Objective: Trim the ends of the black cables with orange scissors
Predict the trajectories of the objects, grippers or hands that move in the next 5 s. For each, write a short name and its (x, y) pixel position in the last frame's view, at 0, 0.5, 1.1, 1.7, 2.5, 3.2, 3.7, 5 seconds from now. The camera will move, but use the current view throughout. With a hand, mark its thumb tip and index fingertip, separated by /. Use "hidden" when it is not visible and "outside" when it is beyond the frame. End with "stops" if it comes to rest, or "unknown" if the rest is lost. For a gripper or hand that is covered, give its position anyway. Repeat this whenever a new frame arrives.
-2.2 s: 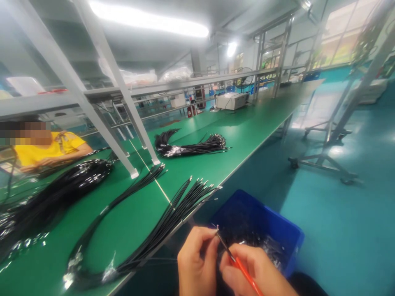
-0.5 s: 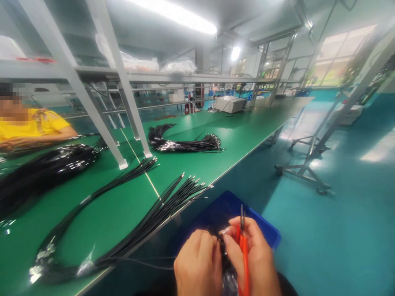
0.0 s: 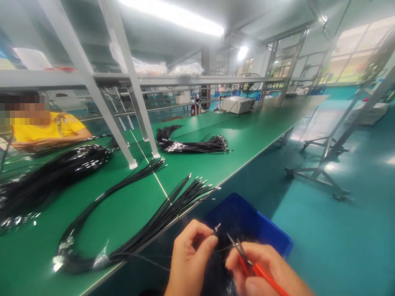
orange-handled scissors: (252, 266) (246, 259) (257, 240) (241, 242) (238, 239) (255, 234) (272, 228) (262, 241)
black cable with silver tip: (157, 264) (157, 263) (155, 266) (152, 270) (151, 269) (148, 266) hidden hidden
left hand: (213, 235)/(212, 241) (216, 240)/(216, 247) (219, 242)/(212, 247) (225, 249)/(216, 255) (221, 248)/(213, 254) (216, 239)/(211, 247) (173, 229)/(179, 229) (228, 243)/(231, 252)
right hand: (238, 286)/(229, 270) (232, 269)/(224, 268) (228, 244)/(233, 229) (226, 240)/(224, 232) (224, 232)/(221, 225) (237, 226)/(237, 219) (254, 222)/(254, 214) (241, 230)/(247, 222)

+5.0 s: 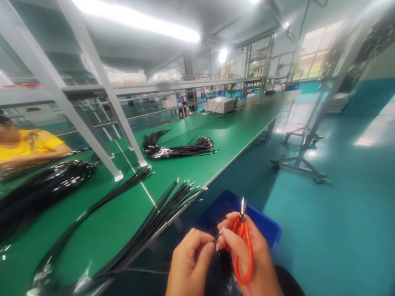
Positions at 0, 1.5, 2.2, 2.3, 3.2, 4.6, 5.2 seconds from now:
orange-handled scissors: (242, 234) (229, 235) (227, 233) (227, 233) (224, 232) (210, 260) (216, 259)
black cable with silver tip: (154, 272) (142, 270) (142, 268) (142, 269) (143, 272) (138, 267) (140, 268)
left hand: (214, 241)/(218, 249) (203, 230)/(202, 232) (207, 233)/(204, 232) (205, 233)/(201, 237) (208, 240)/(207, 245) (197, 235)/(197, 238) (196, 232)/(197, 234)
right hand: (223, 226)/(229, 218) (210, 236)/(213, 228) (210, 232)/(212, 226) (210, 232)/(212, 226) (209, 229)/(211, 226) (193, 262)/(198, 270) (194, 272)/(203, 271)

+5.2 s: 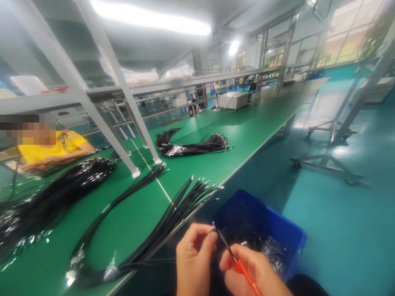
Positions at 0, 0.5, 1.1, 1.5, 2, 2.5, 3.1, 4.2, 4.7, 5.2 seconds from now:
orange-handled scissors: (238, 263) (239, 262) (258, 240) (248, 243) (252, 241) (249, 241) (252, 245) (245, 266) (243, 262) (241, 257)
black cable with silver tip: (160, 263) (164, 261) (169, 261) (170, 266) (169, 268) (165, 269) (168, 269) (154, 266) stops
left hand: (214, 232)/(216, 234) (218, 234)/(220, 238) (225, 239)/(228, 244) (229, 243)/(232, 253) (229, 246)/(229, 255) (230, 245)/(224, 253) (229, 244)/(227, 254) (214, 241)/(214, 246) (215, 242)/(215, 250) (215, 244)/(215, 249)
right hand: (215, 274)/(225, 273) (213, 260)/(223, 269) (232, 233)/(239, 224) (228, 236)/(232, 231) (230, 233)/(234, 227) (226, 235)/(230, 231) (228, 233)/(235, 228) (237, 288)/(229, 282) unknown

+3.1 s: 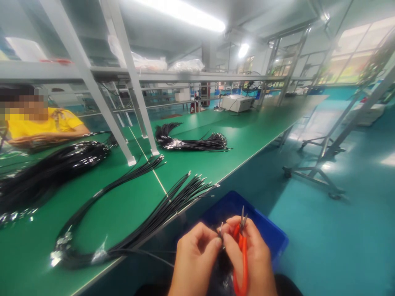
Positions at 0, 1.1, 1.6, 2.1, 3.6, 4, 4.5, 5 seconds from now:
orange-handled scissors: (243, 242) (235, 261) (234, 256) (233, 251) (264, 232) (260, 231) (254, 238) (246, 239)
black cable with silver tip: (158, 258) (146, 253) (145, 252) (144, 252) hidden hidden hidden hidden
black cable with silver tip: hidden hidden hidden hidden hidden (203, 217) (158, 254) (156, 256)
left hand: (220, 239)/(217, 248) (207, 235)/(206, 240) (209, 236)/(207, 243) (208, 237)/(207, 243) (170, 224)/(176, 220) (185, 219)/(189, 215) (218, 240)/(214, 248) (225, 249)/(209, 250)
right hand: (221, 228)/(227, 225) (226, 280)/(217, 274) unknown

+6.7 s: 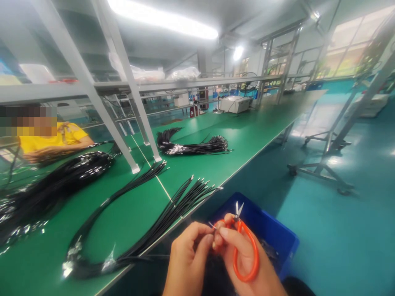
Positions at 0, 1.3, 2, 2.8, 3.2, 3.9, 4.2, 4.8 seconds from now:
orange-handled scissors: (241, 232) (223, 257) (230, 253) (232, 253) (235, 255) (236, 254) (252, 237) (239, 236)
left hand: (213, 234)/(217, 241) (207, 229)/(208, 231) (206, 228)/(209, 231) (210, 228)/(215, 231) (210, 228)/(215, 230) (211, 228)/(216, 232) (214, 230)/(218, 234) (218, 237)/(216, 246)
right hand: (224, 225)/(225, 222) (201, 249)/(204, 261) (203, 253)/(214, 260) (207, 249)/(217, 260) (213, 257)/(221, 266) (211, 260)/(226, 267) (225, 230)/(233, 224) (220, 229)/(223, 226)

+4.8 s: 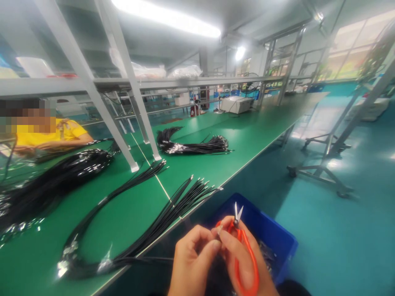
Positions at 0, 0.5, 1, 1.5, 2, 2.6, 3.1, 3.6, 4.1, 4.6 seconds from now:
orange-handled scissors: (239, 238) (237, 237) (237, 252) (239, 258) (235, 255) (235, 264) (238, 254) (253, 240) (249, 232) (232, 233)
black cable with silver tip: (158, 262) (156, 262) (158, 261) (147, 260) (145, 261) (144, 263) (144, 260) (157, 261) (155, 260) (149, 262)
left hand: (218, 239)/(216, 248) (217, 240)/(212, 249) (218, 241)/(216, 251) (205, 232)/(204, 240) (208, 238)/(206, 246) (205, 234)/(204, 243) (207, 236)/(205, 247) (214, 240)/(217, 246) (216, 239)/(216, 247) (214, 242)/(212, 250)
right hand: (220, 231)/(223, 227) (217, 232)/(220, 227) (222, 230)/(223, 226) (217, 265)/(220, 253) (223, 264)/(215, 264) (219, 284)/(219, 265) (219, 264)/(220, 254) (232, 237)/(237, 227) (229, 227)/(235, 215) (215, 233)/(217, 222)

